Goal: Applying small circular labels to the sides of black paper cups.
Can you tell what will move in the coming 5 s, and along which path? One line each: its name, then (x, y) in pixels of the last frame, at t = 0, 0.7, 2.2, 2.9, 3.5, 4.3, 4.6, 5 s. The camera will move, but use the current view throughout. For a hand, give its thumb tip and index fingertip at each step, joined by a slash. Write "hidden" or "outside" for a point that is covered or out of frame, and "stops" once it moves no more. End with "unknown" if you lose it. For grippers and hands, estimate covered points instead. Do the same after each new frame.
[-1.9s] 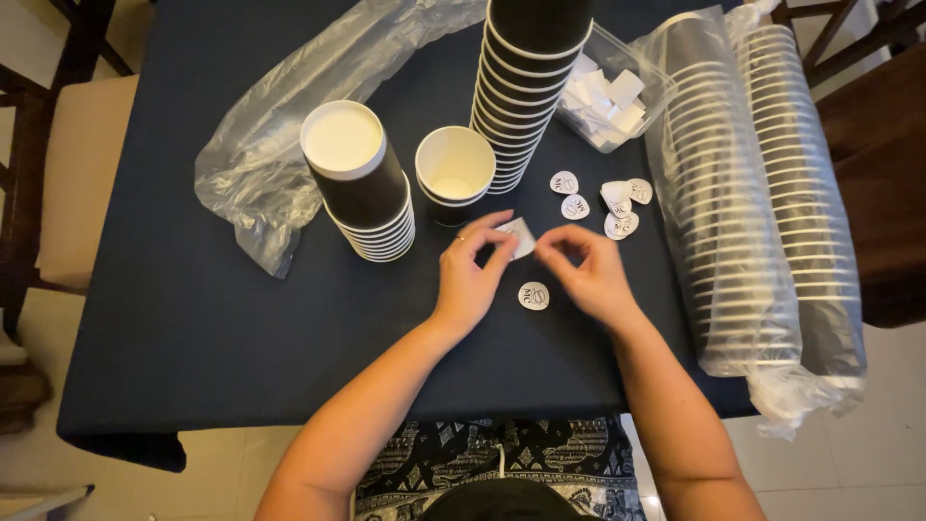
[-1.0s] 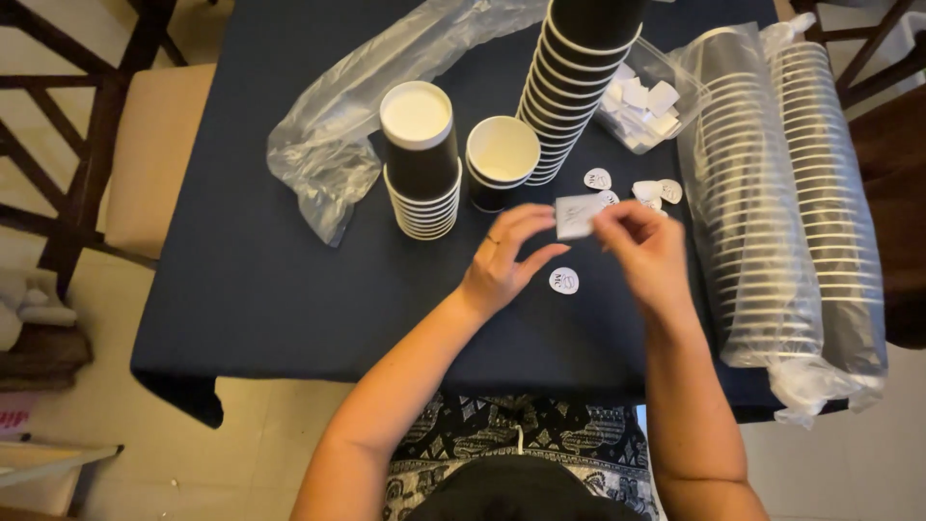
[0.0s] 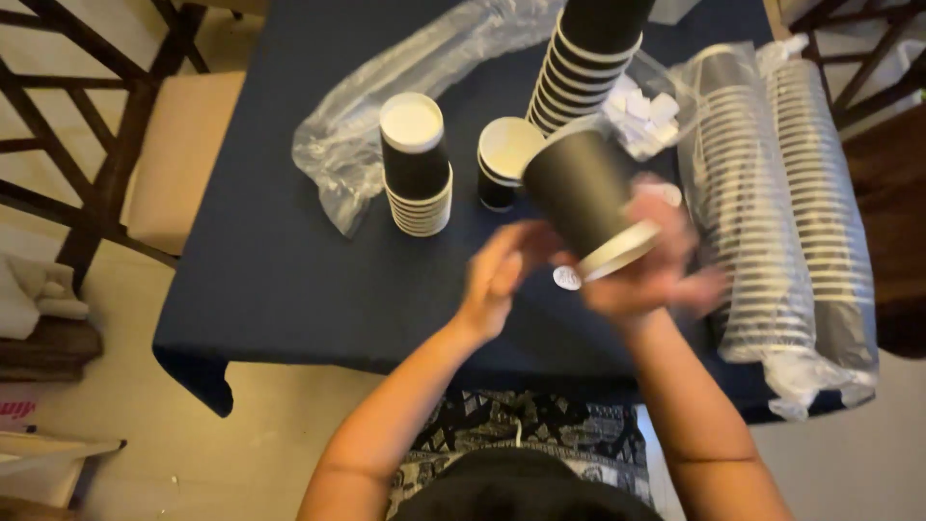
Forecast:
black paper cup: (586, 200) (556, 227) (559, 231) (555, 230) (519, 103) (521, 139) stops
square white logo label: (534, 89) (661, 158) (570, 234) (558, 226) hidden hidden hidden hidden
round white logo label: (566, 278) (566, 278) (566, 278) (566, 278) (569, 273) (567, 216) stops
left hand: (520, 258)/(544, 228) (557, 199)/(584, 206) (600, 247)/(551, 198) (552, 209)/(549, 190) (555, 135)/(486, 88) (578, 220)/(577, 204) stops
right hand: (586, 263)/(718, 289) (670, 177)/(682, 172) (576, 224)/(587, 229) (560, 252)/(607, 230) (571, 265)/(579, 261) (587, 220)/(584, 219) stops

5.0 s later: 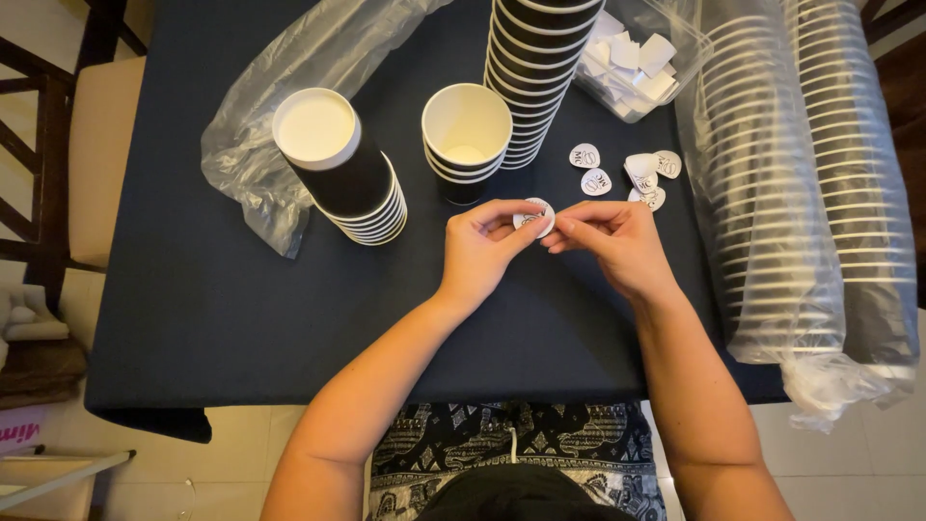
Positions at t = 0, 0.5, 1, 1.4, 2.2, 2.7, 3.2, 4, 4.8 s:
round white logo label: (534, 219) (535, 218) (535, 217) (534, 217) (531, 215) (538, 222) (537, 228) (541, 235) (538, 238)
left hand: (551, 223)/(543, 204) (549, 224)/(542, 204) (550, 222)/(541, 204) (547, 223)/(540, 204) (545, 219)/(539, 205) (549, 227)/(524, 184) (549, 234)/(521, 208) (551, 236)/(518, 170) (551, 235)/(507, 175)

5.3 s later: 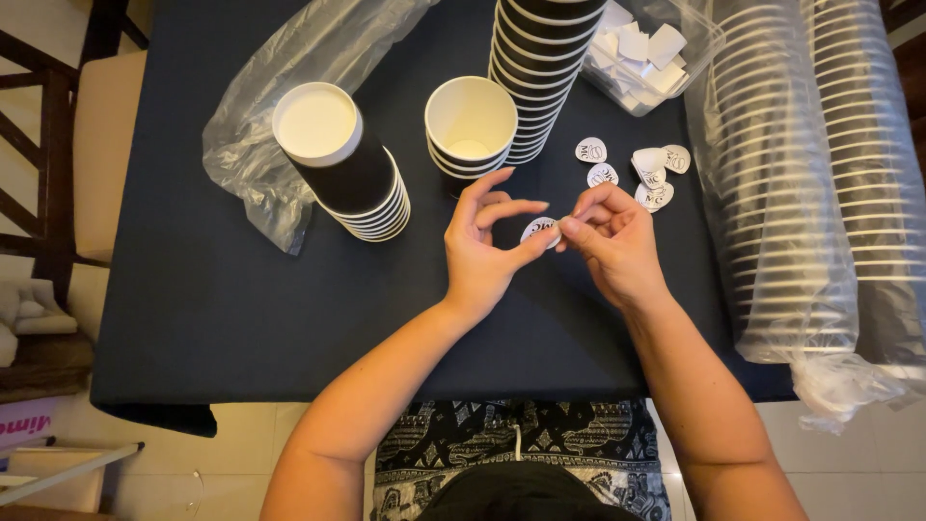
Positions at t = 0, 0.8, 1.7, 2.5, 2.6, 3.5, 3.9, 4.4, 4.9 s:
round white logo label: (541, 233) (534, 222) (559, 254) (556, 258) (557, 258) (561, 250) (559, 246) (546, 233) (540, 223)
left hand: (558, 231)/(509, 168) (551, 218)/(531, 195) (553, 244)/(552, 232) (552, 247)/(553, 237) (551, 247)/(552, 237) (554, 235)/(561, 223) (557, 236)/(559, 214) (547, 225)/(538, 210) (548, 226)/(536, 214)
right hand: (564, 221)/(578, 213) (538, 239)/(544, 204) (559, 242)/(564, 231) (557, 247)/(563, 241) (556, 247)/(563, 239) (564, 240)/(569, 234) (563, 236)/(582, 204) (555, 232)/(555, 225) (551, 242)/(555, 232)

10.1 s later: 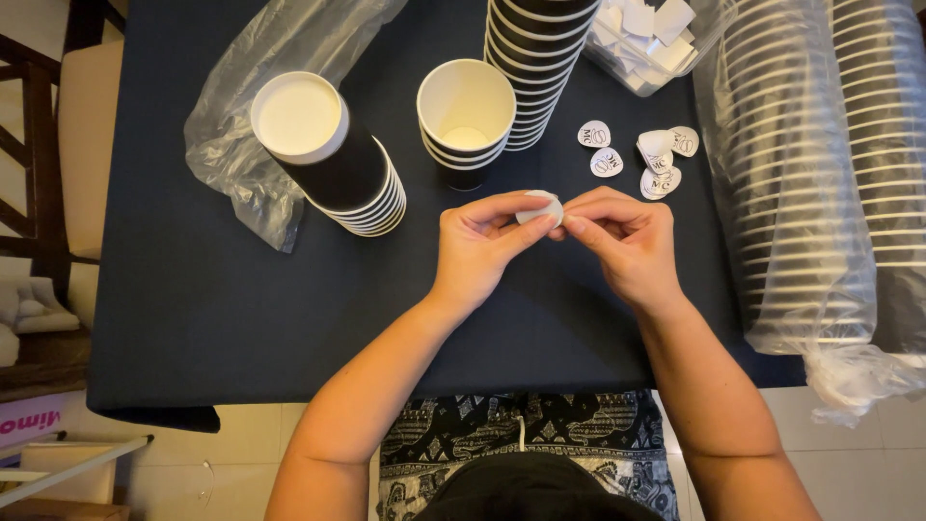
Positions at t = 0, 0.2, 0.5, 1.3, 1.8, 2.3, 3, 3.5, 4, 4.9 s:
round white logo label: (540, 210) (541, 211) (541, 211) (541, 209) (541, 210) (542, 209) (541, 209) (541, 209) (544, 206) (608, 164)
left hand: (555, 223)/(549, 201) (556, 223)/(550, 201) (556, 223)/(550, 201) (553, 221)/(547, 197) (553, 220)/(547, 199) (555, 222)/(549, 200) (556, 223)/(550, 200) (556, 221)/(550, 199) (557, 221)/(552, 196) (519, 191)/(525, 186)
right hand: (559, 223)/(557, 222) (559, 223)/(557, 222) (558, 222)/(558, 222) (560, 220)/(557, 222) (558, 220)/(556, 222) (557, 223)/(558, 222) (558, 221)/(556, 221) (557, 221)/(555, 220) (560, 219)/(564, 219) (635, 167)/(634, 170)

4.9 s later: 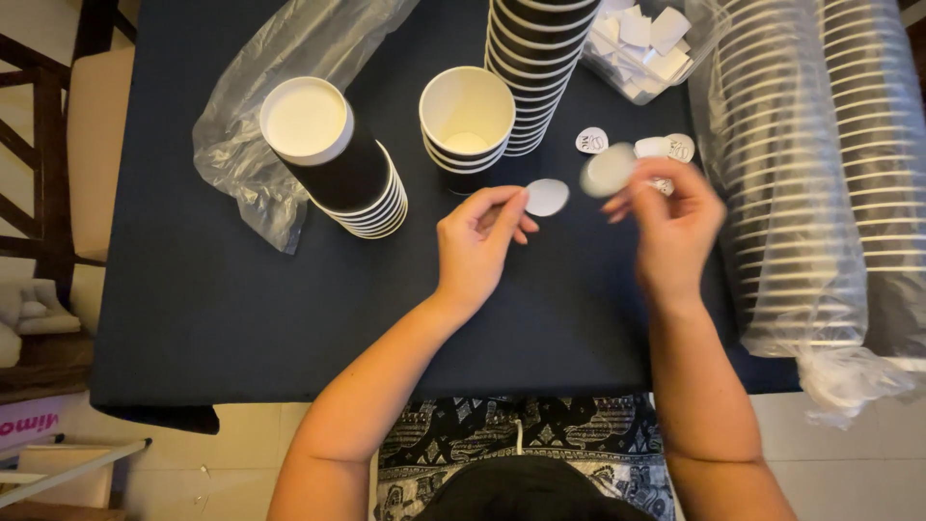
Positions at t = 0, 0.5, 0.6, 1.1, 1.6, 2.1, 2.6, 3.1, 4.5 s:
black paper cup: (324, 143) (324, 143) (324, 143) (324, 143) (355, 165) (336, 183) (599, 189) (564, 232) (548, 218)
round white logo label: (608, 171) (717, 128) (718, 123) (654, 146) (519, 181) outside (814, 132) (644, 174) (566, 225)
round white backing paper: (546, 197) outside hidden hidden hidden hidden hidden hidden hidden
left hand: (521, 196)/(527, 191) (645, 67)/outside (659, 74)/(694, 4) (381, 187)/(259, 162) (423, 214)/(327, 165) (408, 244)/(363, 188) (508, 290)/(536, 247) (558, 218)/(564, 187) (562, 239)/(529, 180)
right hand: (634, 174)/(633, 177) (727, 152)/(726, 153) (729, 146)/(720, 147) (658, 153)/(669, 156) (541, 188)/(557, 179) (296, 225)/(297, 96) (635, 225)/(836, 186) (651, 200)/(674, 180) (579, 221)/(588, 248)

